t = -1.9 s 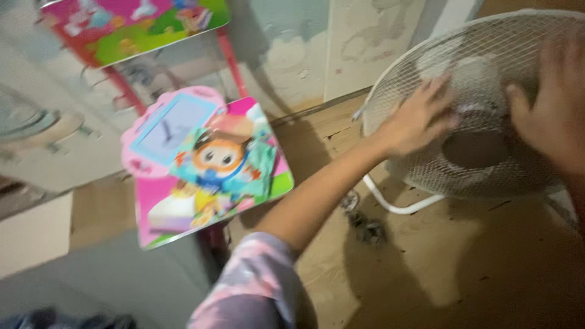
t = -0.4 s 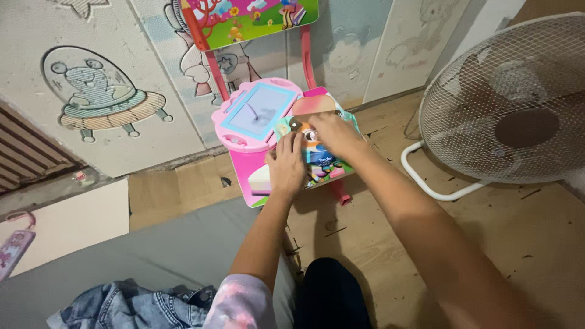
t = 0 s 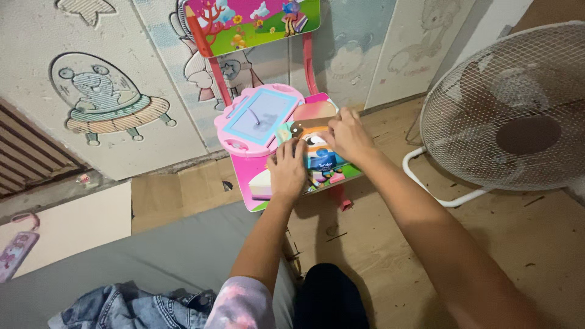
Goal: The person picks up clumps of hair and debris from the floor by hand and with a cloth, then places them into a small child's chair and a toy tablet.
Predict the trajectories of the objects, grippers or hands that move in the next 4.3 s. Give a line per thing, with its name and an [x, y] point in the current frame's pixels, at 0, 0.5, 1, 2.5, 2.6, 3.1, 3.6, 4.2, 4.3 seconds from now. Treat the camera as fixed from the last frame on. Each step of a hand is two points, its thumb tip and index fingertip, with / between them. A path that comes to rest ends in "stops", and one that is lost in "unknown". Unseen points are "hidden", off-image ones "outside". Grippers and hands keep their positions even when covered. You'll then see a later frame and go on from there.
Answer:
white wet wipe: hidden hidden hidden [312, 121] [308, 127] [330, 77] [431, 181] [440, 217] [441, 221]
left hand: [300, 159]/[301, 141] [300, 160]/[302, 141] [302, 161]/[302, 142] [305, 165]/[313, 146] [305, 165]/[314, 146] [311, 155]/[307, 137] [401, 170]/[406, 163] [432, 185]/[437, 189] [433, 182]/[440, 187]
right hand: [321, 136]/[331, 132] [322, 140]/[321, 141] [322, 117]/[326, 113] [308, 96]/[314, 83] [308, 120]/[313, 89] [354, 48]/[351, 43] [462, 170]/[464, 162] [481, 243]/[475, 238] [481, 248]/[475, 243]

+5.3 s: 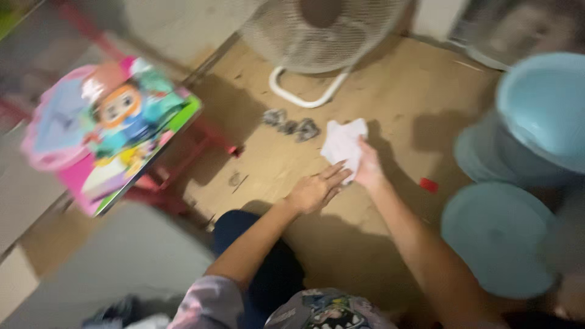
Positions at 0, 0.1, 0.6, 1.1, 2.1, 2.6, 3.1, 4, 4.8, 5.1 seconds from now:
white wet wipe: [344, 146] [342, 146] [302, 152] [279, 172] [268, 174] [279, 151] [291, 204] [313, 238] [352, 252] [363, 179]
left hand: [337, 190]/[346, 172] [312, 176]/[323, 154] [178, 147]/[170, 123] [268, 164]/[258, 167] [290, 176]/[287, 160] [272, 166]/[282, 130] [250, 180]/[239, 163] [269, 186]/[271, 174] [287, 195]/[291, 182] [311, 197]/[311, 183]
right hand: [359, 136]/[341, 135] [359, 132]/[337, 130] [311, 137]/[296, 139] [287, 158]/[277, 156] [324, 131]/[316, 135] [306, 144]/[308, 139] [284, 209]/[277, 207] [309, 242]/[297, 238] [341, 236]/[330, 230] [362, 174]/[359, 176]

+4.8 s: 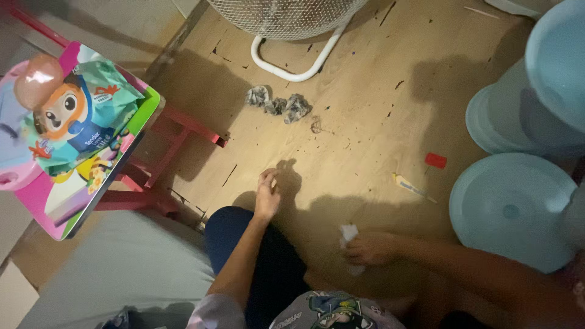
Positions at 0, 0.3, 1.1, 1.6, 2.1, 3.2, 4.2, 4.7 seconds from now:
white wet wipe: [351, 247] [360, 165] [357, 132] [374, 201] [333, 117] [321, 109] [370, 89] [427, 47]
left hand: [278, 187]/[281, 172] [304, 187]/[302, 172] [316, 181]/[323, 165] [315, 181]/[324, 156] [308, 180]/[315, 149] [292, 100]/[301, 98] [282, 147]/[276, 132] [292, 168]/[278, 142]
right hand: [338, 231]/[326, 224] [358, 160]/[355, 161] [366, 132]/[358, 125] [384, 212]/[375, 210] [338, 136]/[327, 133] [345, 77]/[322, 84] [373, 83]/[377, 85] [415, 53]/[417, 60]

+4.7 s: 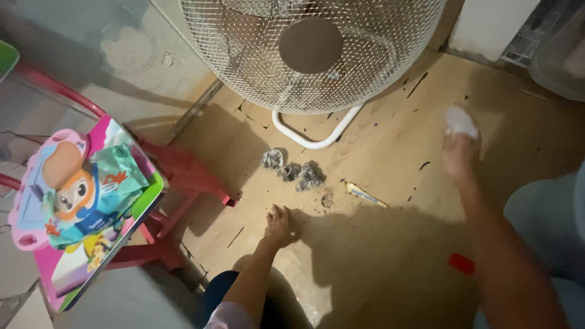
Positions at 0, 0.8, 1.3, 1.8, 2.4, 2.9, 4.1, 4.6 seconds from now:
white wet wipe: [461, 123] [339, 161] [431, 122] [350, 167] [330, 204] [211, 171] [292, 231] [429, 186]
left hand: [296, 238]/[285, 207] [293, 243]/[283, 203] [287, 233]/[282, 204] [302, 198]/[287, 187] [295, 206]/[308, 196] [207, 162]/[214, 161] [258, 216]/[284, 208] [271, 230]/[278, 225]
right hand: [445, 130]/[449, 135] [347, 163]/[354, 170] [406, 147]/[409, 139] [358, 156]/[349, 154] [339, 184]/[327, 186] [355, 172]/[340, 173] [322, 224]/[310, 213] [411, 210]/[419, 199]

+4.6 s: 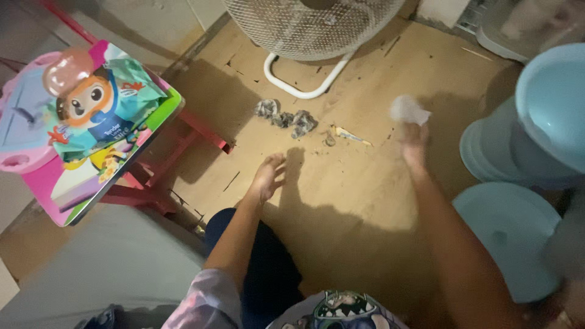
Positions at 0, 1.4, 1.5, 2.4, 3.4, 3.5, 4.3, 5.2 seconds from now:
white wet wipe: [409, 111] [373, 120] [373, 120] [348, 111] [369, 137] [362, 140] [404, 95] [364, 126]
bunch of crumpled dirty gray wipes: [285, 118] [285, 118] [285, 118] [268, 144] [274, 155] [271, 152] [274, 151] [273, 158]
left hand: [278, 156]/[281, 155] [265, 120]/[249, 108] [270, 110]/[250, 101] [268, 142]/[265, 137] [272, 151]/[269, 147] [271, 149]/[267, 145] [273, 148]/[270, 141] [272, 155]/[269, 147]
right hand: [395, 132]/[399, 126] [356, 125]/[361, 119] [358, 123]/[363, 117] [334, 116]/[338, 107] [360, 142]/[359, 130] [348, 150]/[343, 139] [402, 112]/[407, 110] [374, 122]/[371, 112]

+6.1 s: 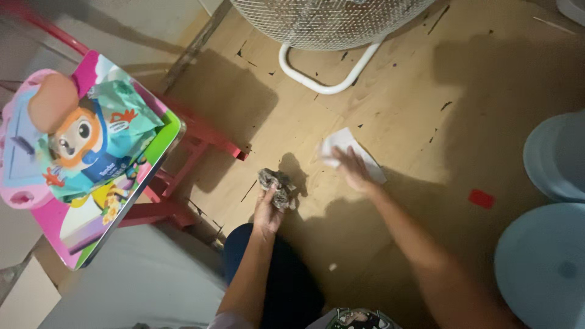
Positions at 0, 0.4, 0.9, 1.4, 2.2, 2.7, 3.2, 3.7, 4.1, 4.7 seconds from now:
white wet wipe: [351, 155] [348, 163] [371, 174] [370, 176] [370, 183] [364, 189] [379, 187] [352, 192] [329, 198] [327, 190]
bunch of crumpled dirty gray wipes: [276, 187] [280, 190] [282, 192] [285, 214] [308, 231] [295, 219] [302, 204] [280, 210] hidden hidden
thin yellow wrapper: hidden hidden hidden hidden [379, 169] [377, 179] [391, 176] [364, 178] [337, 179] [328, 158]
left hand: [275, 186]/[274, 177] [277, 188]/[273, 176] [278, 190]/[277, 176] [283, 208]/[281, 193] [297, 213]/[316, 206] [294, 204]/[299, 192] [297, 203]/[296, 190] [312, 167]/[339, 173] [303, 172]/[318, 165] [295, 188]/[309, 173]
right hand: [337, 170]/[326, 154] [341, 185]/[320, 172] [366, 185]/[354, 181] [382, 171]/[380, 164] [396, 175]/[377, 161] [409, 180]/[371, 163] [421, 177]/[386, 161] [398, 173]/[354, 163] [368, 179]/[349, 174] [366, 184]/[362, 183]

